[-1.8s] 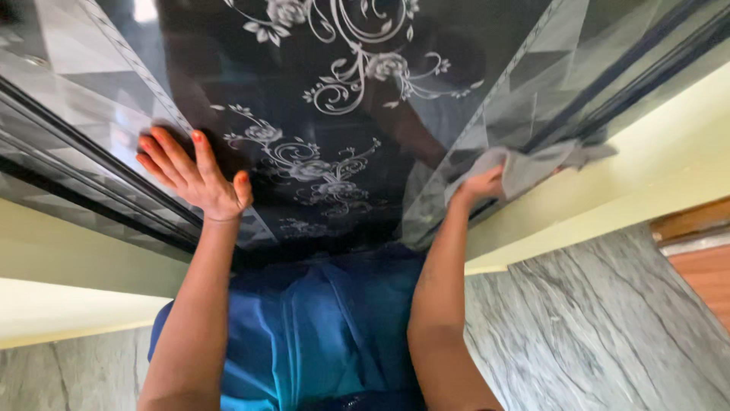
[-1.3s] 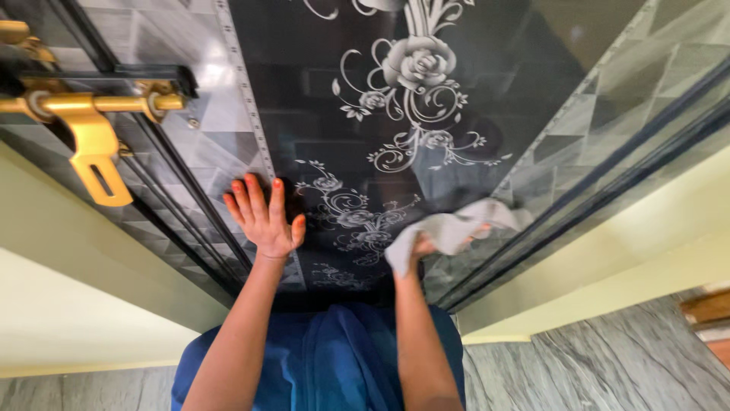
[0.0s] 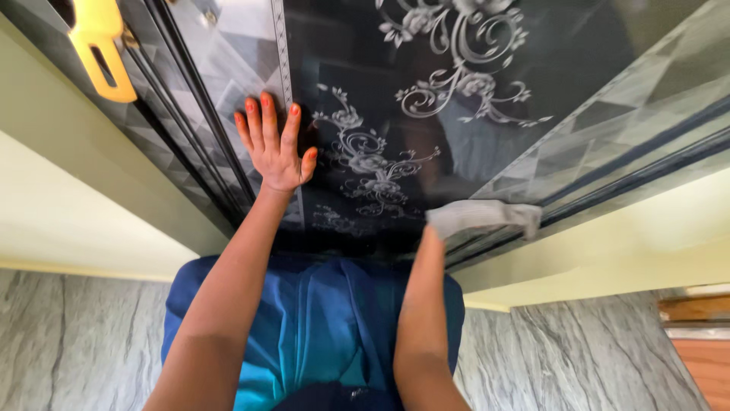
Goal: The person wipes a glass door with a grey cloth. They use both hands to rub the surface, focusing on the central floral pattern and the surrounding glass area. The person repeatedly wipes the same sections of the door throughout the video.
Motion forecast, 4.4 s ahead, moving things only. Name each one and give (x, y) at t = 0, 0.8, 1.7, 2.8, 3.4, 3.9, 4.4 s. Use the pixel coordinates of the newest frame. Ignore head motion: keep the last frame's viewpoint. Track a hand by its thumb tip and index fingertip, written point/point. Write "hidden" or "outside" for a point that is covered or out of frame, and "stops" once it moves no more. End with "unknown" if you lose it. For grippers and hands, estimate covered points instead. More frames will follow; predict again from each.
grey cloth: (484, 217) (378, 155) outside (271, 194) (455, 163) (687, 125) (538, 165)
left hand: (312, 146)/(294, 105) (417, 169)/(405, 144) outside (291, 182)/(246, 157) unknown
right hand: (477, 206)/(497, 207) (452, 183)/(487, 166) (484, 195)/(522, 191) (481, 192)/(517, 189) (492, 201)/(520, 191) (549, 223)/(573, 217) (524, 214)/(554, 209)

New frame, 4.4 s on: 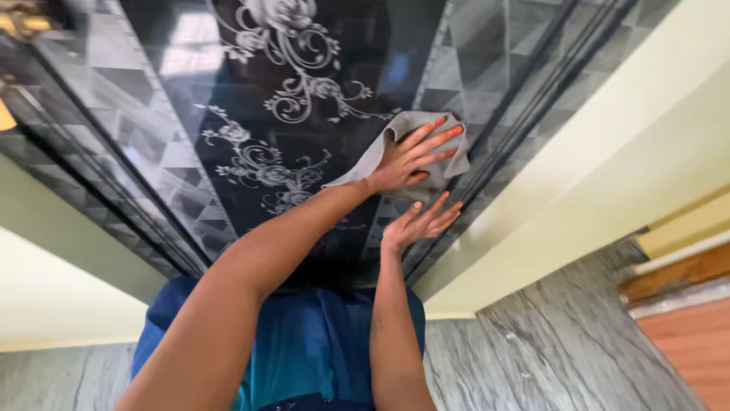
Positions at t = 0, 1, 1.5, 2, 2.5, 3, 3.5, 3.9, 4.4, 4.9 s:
grey cloth: (413, 154) (152, 211) (214, 140) (390, 111) (203, 208) (408, 169) (298, 226) (357, 202) (269, 218) (399, 210)
left hand: (426, 177)/(460, 147) (175, 199)/(147, 183) (263, 137)/(229, 135) (394, 98)/(406, 72) (201, 226)/(166, 216) (244, 229)/(213, 202) (221, 236)/(208, 204) (221, 236)/(193, 205) stops
right hand: (418, 203)/(447, 194) (343, 196)/(377, 181) (330, 196)/(366, 179) (349, 209)/(376, 195) (213, 240)/(209, 211) (401, 173)/(435, 161) (259, 246)/(267, 221) (335, 204)/(370, 187) (246, 228)/(248, 209) (381, 196)/(416, 194)

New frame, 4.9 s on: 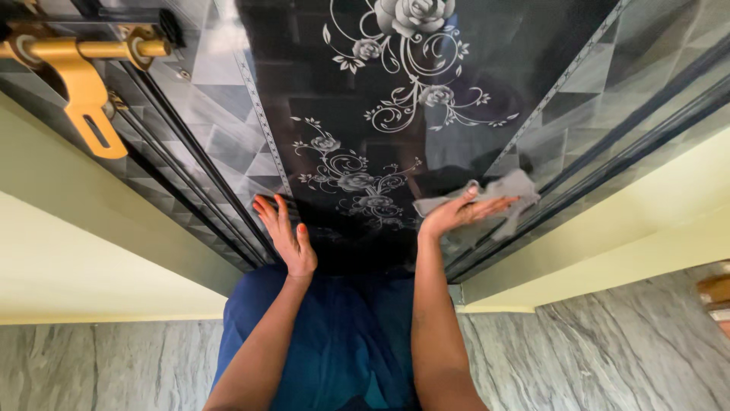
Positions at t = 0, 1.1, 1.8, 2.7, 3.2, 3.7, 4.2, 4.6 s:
grey cloth: (485, 202) (462, 188) (396, 180) outside outside outside (674, 131) outside
left hand: (302, 225)/(276, 194) (326, 226)/(304, 193) (327, 232)/(284, 194) (291, 90)/(264, 22) (319, 92)/(283, 10) (306, 67)/outside (294, 58)/outside (287, 66)/outside
right hand: (466, 186)/(504, 185) (418, 175)/(457, 159) (367, 182)/(390, 159) outside outside outside (656, 103)/outside outside

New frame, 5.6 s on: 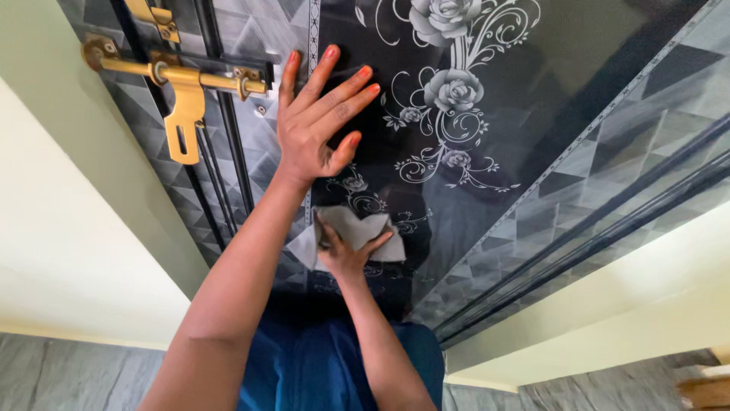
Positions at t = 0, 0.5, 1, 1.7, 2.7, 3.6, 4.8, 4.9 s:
grey cloth: (351, 237) (454, 227) (382, 240) (507, 257) (519, 245) (663, 184) (384, 82) (347, 141)
left hand: (361, 129)/(375, 84) (358, 162)/(364, 132) (364, 166)/(366, 135) (371, 161)/(371, 128) (377, 172)/(369, 133) (370, 184)/(365, 146) (345, 193)/(338, 169) (334, 205)/(325, 176)
right hand: (312, 237)/(317, 220) (449, 213)/(466, 206) (356, 237)/(364, 222) (501, 244)/(510, 242) (497, 229)/(512, 225) (663, 161)/(698, 157) (332, 105)/(330, 53) (321, 153)/(317, 121)

